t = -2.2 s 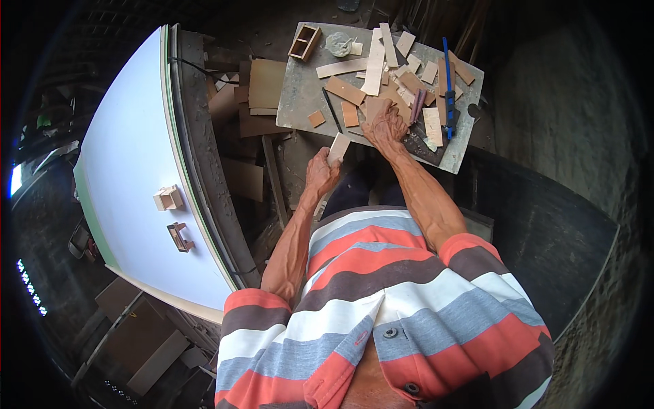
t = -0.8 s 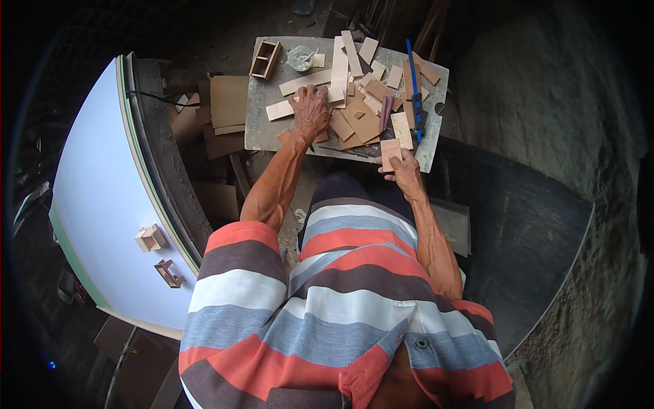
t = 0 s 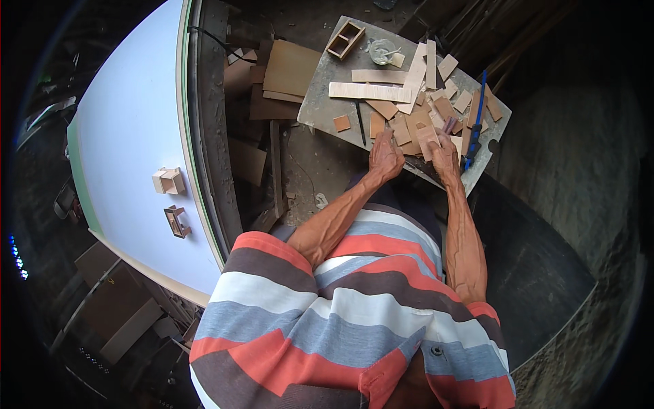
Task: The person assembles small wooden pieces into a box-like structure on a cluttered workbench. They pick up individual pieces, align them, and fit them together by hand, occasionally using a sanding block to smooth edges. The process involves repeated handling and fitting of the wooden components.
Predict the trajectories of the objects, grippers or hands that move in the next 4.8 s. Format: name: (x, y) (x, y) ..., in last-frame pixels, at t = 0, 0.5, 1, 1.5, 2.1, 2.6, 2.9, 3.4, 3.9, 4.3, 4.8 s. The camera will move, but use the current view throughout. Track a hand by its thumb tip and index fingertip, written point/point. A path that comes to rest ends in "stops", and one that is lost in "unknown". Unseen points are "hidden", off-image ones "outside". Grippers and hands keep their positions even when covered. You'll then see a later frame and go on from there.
small pinkish plywood rectangle: (428, 142) (420, 145) (415, 140) (441, 143) (454, 152) (452, 151) (444, 148) (445, 153) (455, 147) (446, 147) (430, 138)
wide brown plywood panel: (418, 122) (418, 122) (418, 122) (439, 132) (449, 141) (447, 140) (440, 137) (444, 139) (459, 137) (449, 134) (427, 124)
tan plywood slat: (410, 148) (410, 148) (410, 148) (418, 146) (420, 148) (408, 124) (412, 120) (429, 135) (455, 138) (443, 135) (426, 136)
small light brown wood tile: (401, 129) (401, 129) (401, 129) (400, 130) (395, 131) (395, 130) (394, 129) (393, 127) (425, 142) (420, 133) (402, 130)
left hand: (395, 149)/(390, 131) (395, 141)/(387, 127) (390, 141)/(384, 128) (396, 145)/(379, 130) (390, 140)/(390, 140) (375, 130)/(381, 128) (381, 127)/(386, 125) (388, 136)/(388, 132) (402, 142)/(410, 136) (403, 137)/(405, 132) (402, 141)/(400, 130)
right hand: (431, 141)/(431, 134) (420, 147)/(423, 136) (418, 142)/(422, 138) (443, 144)/(441, 140) (458, 155)/(452, 149) (457, 152)/(451, 147) (448, 150)/(440, 146) (448, 154)/(443, 149) (458, 160)/(460, 151) (449, 155)/(450, 147) (434, 141)/(435, 129)

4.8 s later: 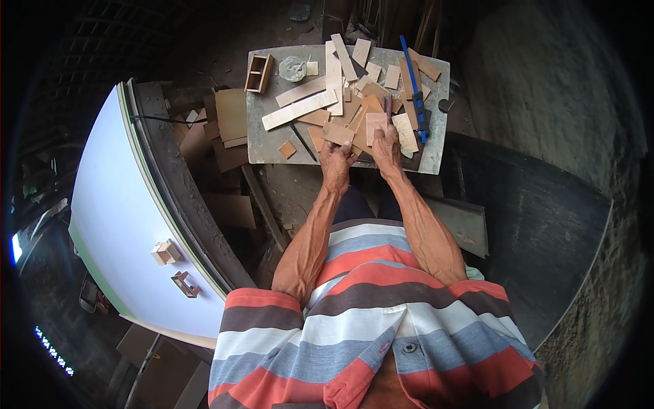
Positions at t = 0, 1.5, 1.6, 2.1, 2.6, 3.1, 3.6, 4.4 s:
small pinkish plywood rectangle: (376, 128) (387, 197) (387, 200) (380, 227) (410, 228) (409, 211) (393, 186) (382, 172)
wide brown plywood panel: (366, 116) (349, 117) stops
small light brown wood tile: (338, 134) (314, 113) stops
left hand: (348, 143)/(343, 133) (305, 122)/(298, 125) (297, 125)/(292, 124) (354, 201)/(345, 209) (319, 215)/(315, 216) (314, 228)/(310, 227) (287, 186)/(284, 186) (277, 155)/(275, 155)
right hand: (380, 129)/(379, 117) (393, 201)/(394, 190) (392, 204)/(391, 196) (386, 231)/(383, 227) (410, 234)/(408, 231) (408, 216)/(406, 210) (397, 194)/(395, 190) (384, 179)/(384, 174)

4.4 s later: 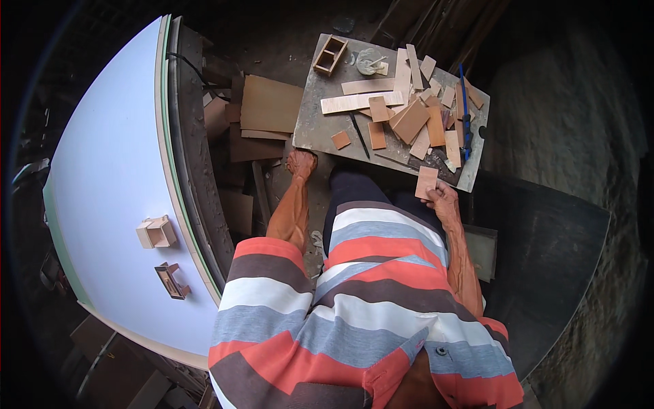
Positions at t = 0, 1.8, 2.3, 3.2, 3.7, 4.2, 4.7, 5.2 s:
small pinkish plywood rectangle: (426, 182) (412, 198) (463, 191) (469, 200) (472, 190) (564, 180) (533, 186) (520, 186)
long brown plywood board: hidden (442, 100) (485, 97) (541, 150) (529, 145) (511, 150) (458, 194) (447, 205)
left hand: (307, 152)/(302, 153) (486, 68)/(469, 48) unknown
right hand: (429, 188)/(426, 185) (420, 210)/(414, 199) (462, 196)/(467, 184) (471, 214)/(468, 207) (478, 201)/(478, 188) (565, 192)/(569, 179) (531, 197)/(541, 186) (513, 197)/(531, 186)

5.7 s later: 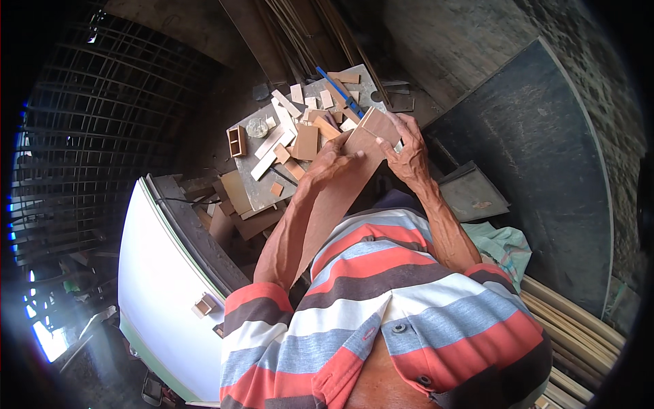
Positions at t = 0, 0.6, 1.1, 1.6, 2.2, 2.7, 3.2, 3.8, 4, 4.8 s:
small pinkish plywood rectangle: (379, 127) (369, 127) (364, 127) (384, 104) (337, 80) (306, 73) (287, 62) (288, 71) (291, 70) (285, 80)
long brown plywood board: (332, 192) (328, 192) (324, 192) (310, 146) (307, 116) (312, 121) (308, 126) (310, 138) (310, 136) (304, 144)
left hand: (364, 154)/(356, 133) (356, 149)/(348, 136) (342, 157)/(358, 149) (327, 147)/(300, 114) (330, 119)/(276, 81) (284, 72)/(287, 74) (262, 65)/(270, 64) (243, 79)/(268, 70) (245, 78)/(273, 68) (242, 92)/(269, 85)
right hand: (383, 139)/(391, 113) (373, 139)/(375, 112) (365, 134)/(367, 105) (370, 100)/(370, 91) (322, 67)/(326, 63) (296, 64)/(296, 46) (285, 80)/(285, 42) (277, 94)/(280, 46) (278, 94)/(283, 44) (278, 103)/(286, 55)

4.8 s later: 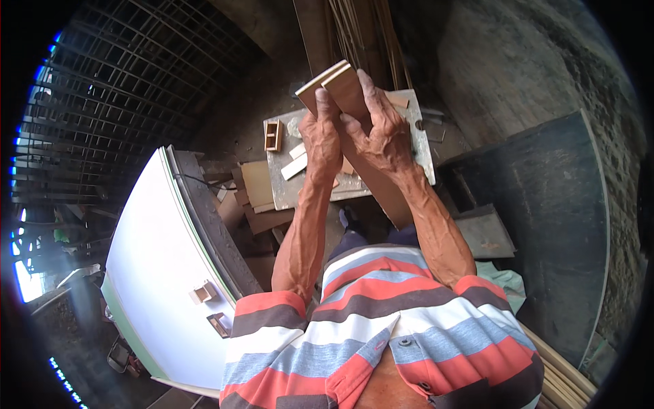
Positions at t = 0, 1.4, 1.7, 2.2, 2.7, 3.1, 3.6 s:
small pinkish plywood rectangle: (344, 90) (365, 159) (365, 159) (365, 159) (366, 157) (354, 148) (352, 148)
long brown plywood board: (366, 164) (303, 184) (299, 188) (291, 192) (295, 194) (295, 197) (285, 208)
left hand: (315, 94)/(338, 93) (244, 153)/(260, 151) (243, 161)/(258, 159) (240, 167)/(254, 167) (246, 169)/(262, 168) (244, 172)/(260, 170) (227, 188)/(239, 183)
right hand: (350, 116)/(371, 72) (374, 137)/(377, 140) (358, 126)/(362, 120) (340, 126)/(347, 114) (367, 164)/(376, 150) (357, 157)/(363, 144) (340, 189)/(344, 187)

